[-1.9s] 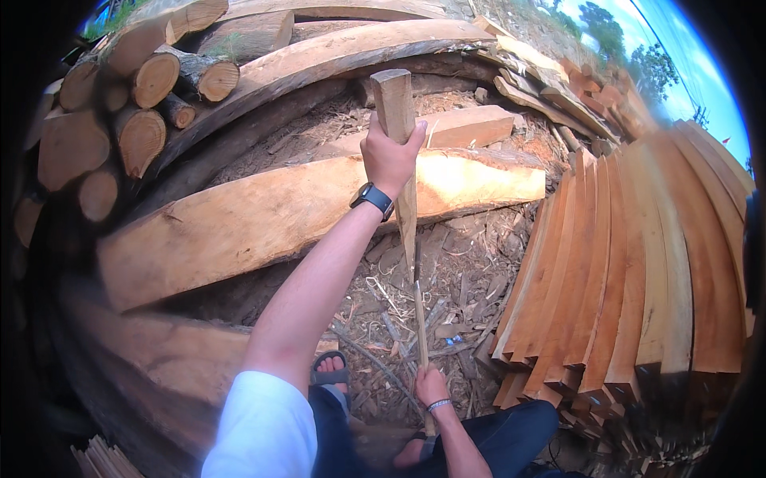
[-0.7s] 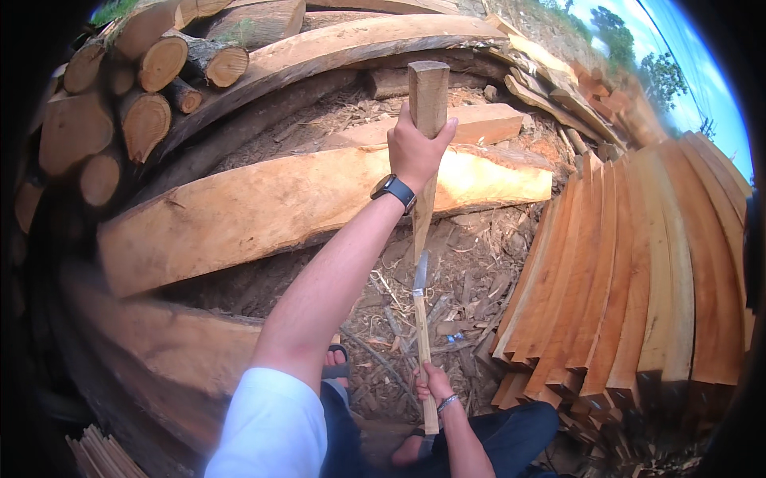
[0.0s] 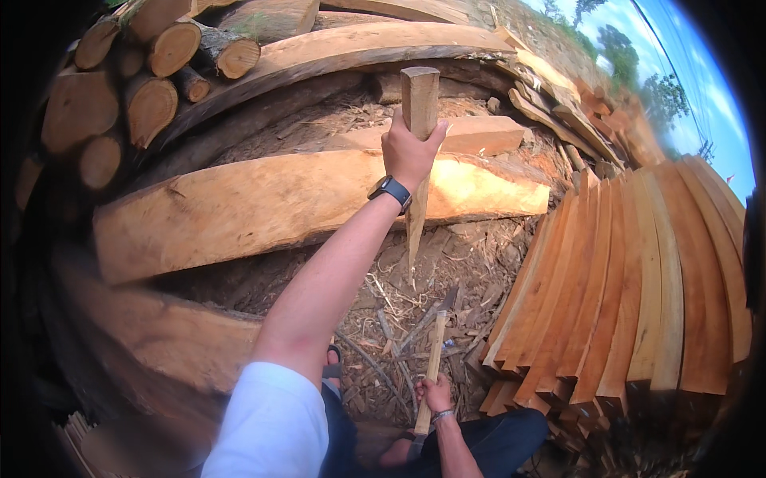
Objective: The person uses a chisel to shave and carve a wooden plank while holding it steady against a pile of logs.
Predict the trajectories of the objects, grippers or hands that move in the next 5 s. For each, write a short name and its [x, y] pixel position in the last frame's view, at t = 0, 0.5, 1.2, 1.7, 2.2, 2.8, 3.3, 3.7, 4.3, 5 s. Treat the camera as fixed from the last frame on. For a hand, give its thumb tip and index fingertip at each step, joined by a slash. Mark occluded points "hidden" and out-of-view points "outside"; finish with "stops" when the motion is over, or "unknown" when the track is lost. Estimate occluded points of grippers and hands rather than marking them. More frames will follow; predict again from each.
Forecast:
pointed wooden stake: [418, 165] [422, 169] [421, 167] [427, 166] [424, 167] [424, 166] [427, 168] stops
long wooden-handled chisel: [436, 358] [455, 329] [442, 330] [440, 333] [436, 327] [442, 320] [442, 319] [445, 312] [452, 326] [447, 297]
left hand: [444, 123]/[415, 115] [452, 125]/[424, 117] [451, 125]/[422, 117] [460, 127]/[430, 117] [457, 127]/[427, 116] [456, 127]/[425, 116] [459, 129]/[429, 117] [457, 126]/[427, 115] [456, 124]/[430, 108] [458, 127]/[432, 122]
right hand: [424, 378]/[424, 374] [445, 370]/[435, 376] [431, 370]/[422, 372] [433, 369]/[424, 369] [429, 370]/[422, 377] [430, 369]/[424, 377] [429, 369]/[426, 379] [422, 371]/[424, 375] [427, 374]/[434, 380] [451, 371]/[462, 375]

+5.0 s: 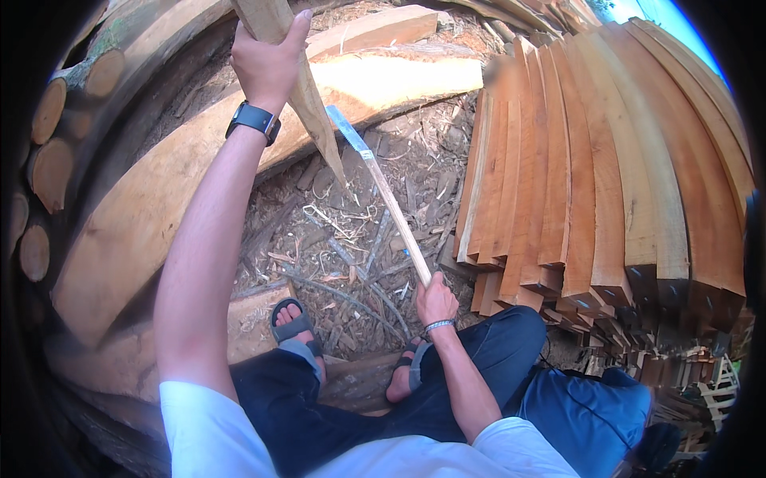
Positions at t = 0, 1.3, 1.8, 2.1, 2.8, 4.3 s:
long wooden-handled chisel: [390, 203] [370, 251] [376, 262] [382, 255] [375, 271] [376, 235]
right hand: [421, 283]/[435, 284] [390, 311]/[398, 306] [398, 325]/[407, 320] [400, 327]/[410, 323] [398, 330]/[408, 329] [392, 322]/[400, 321]

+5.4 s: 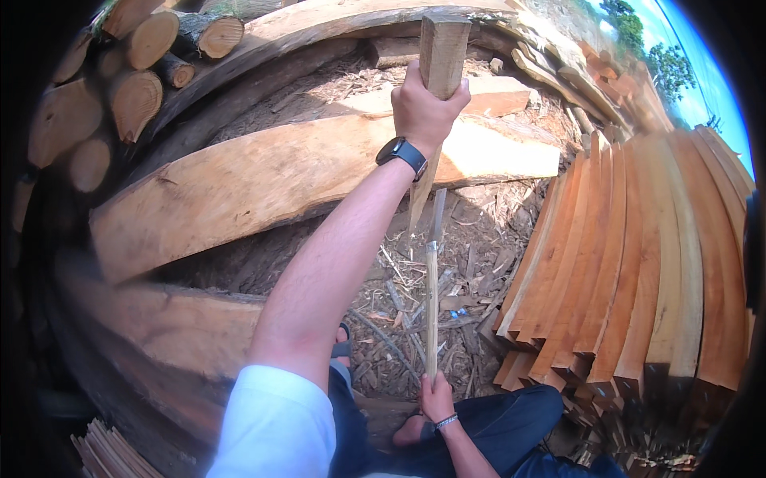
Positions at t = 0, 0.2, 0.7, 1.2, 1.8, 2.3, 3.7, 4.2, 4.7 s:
long wooden-handled chisel: [432, 301] [417, 318] [421, 325] [419, 316] [463, 287] [453, 294] [420, 316] [429, 300] [426, 304]
left hand: [467, 83]/[438, 71] [462, 81]/[432, 70] [461, 79]/[430, 69] [457, 80]/[427, 69] [456, 82]/[427, 72] [468, 88]/[439, 74] [475, 88]/[452, 82] [449, 86]/[424, 82] [456, 89]/[431, 83]
right hand: [424, 373]/[427, 377] [421, 380]/[427, 380] [423, 384]/[429, 387] [420, 380]/[427, 383] [435, 370]/[439, 373] [431, 370]/[436, 376] [412, 347]/[411, 351] [415, 351]/[422, 353] [419, 352]/[427, 352]

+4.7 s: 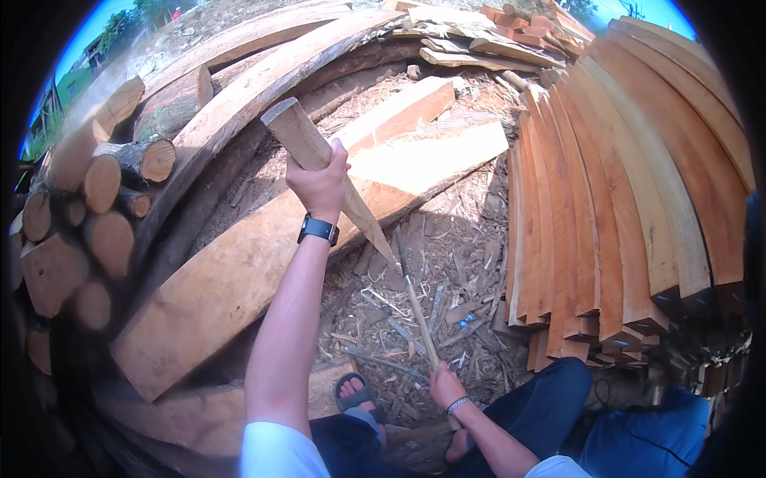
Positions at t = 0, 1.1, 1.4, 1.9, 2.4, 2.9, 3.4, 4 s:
pointed wooden stake: [333, 183] [381, 180] [391, 181] [392, 177] [378, 177] [352, 181] [349, 181] [354, 177]
long wooden-handled chisel: [424, 329] [439, 307] [442, 310] [436, 320] [433, 343] [424, 341] [432, 341] [436, 319]
left hand: [339, 140]/[319, 145] [403, 150]/[381, 139] [418, 154]/[393, 136] [418, 152]/[395, 140] [398, 144]/[376, 134] [369, 136]/[344, 133] [358, 132]/[332, 137] [365, 132]/[340, 137]

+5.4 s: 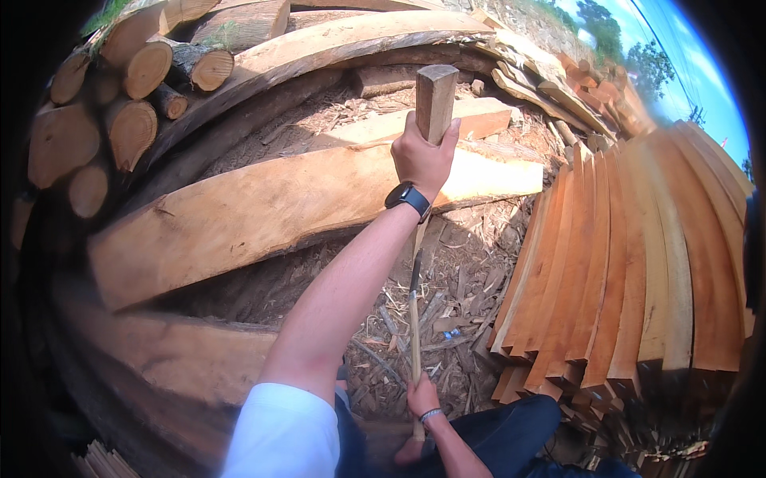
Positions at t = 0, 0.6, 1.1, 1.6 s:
left hand: [457, 120]/[430, 117] [445, 108]/[442, 107] [437, 109]/[435, 122] [445, 114]/[442, 127]

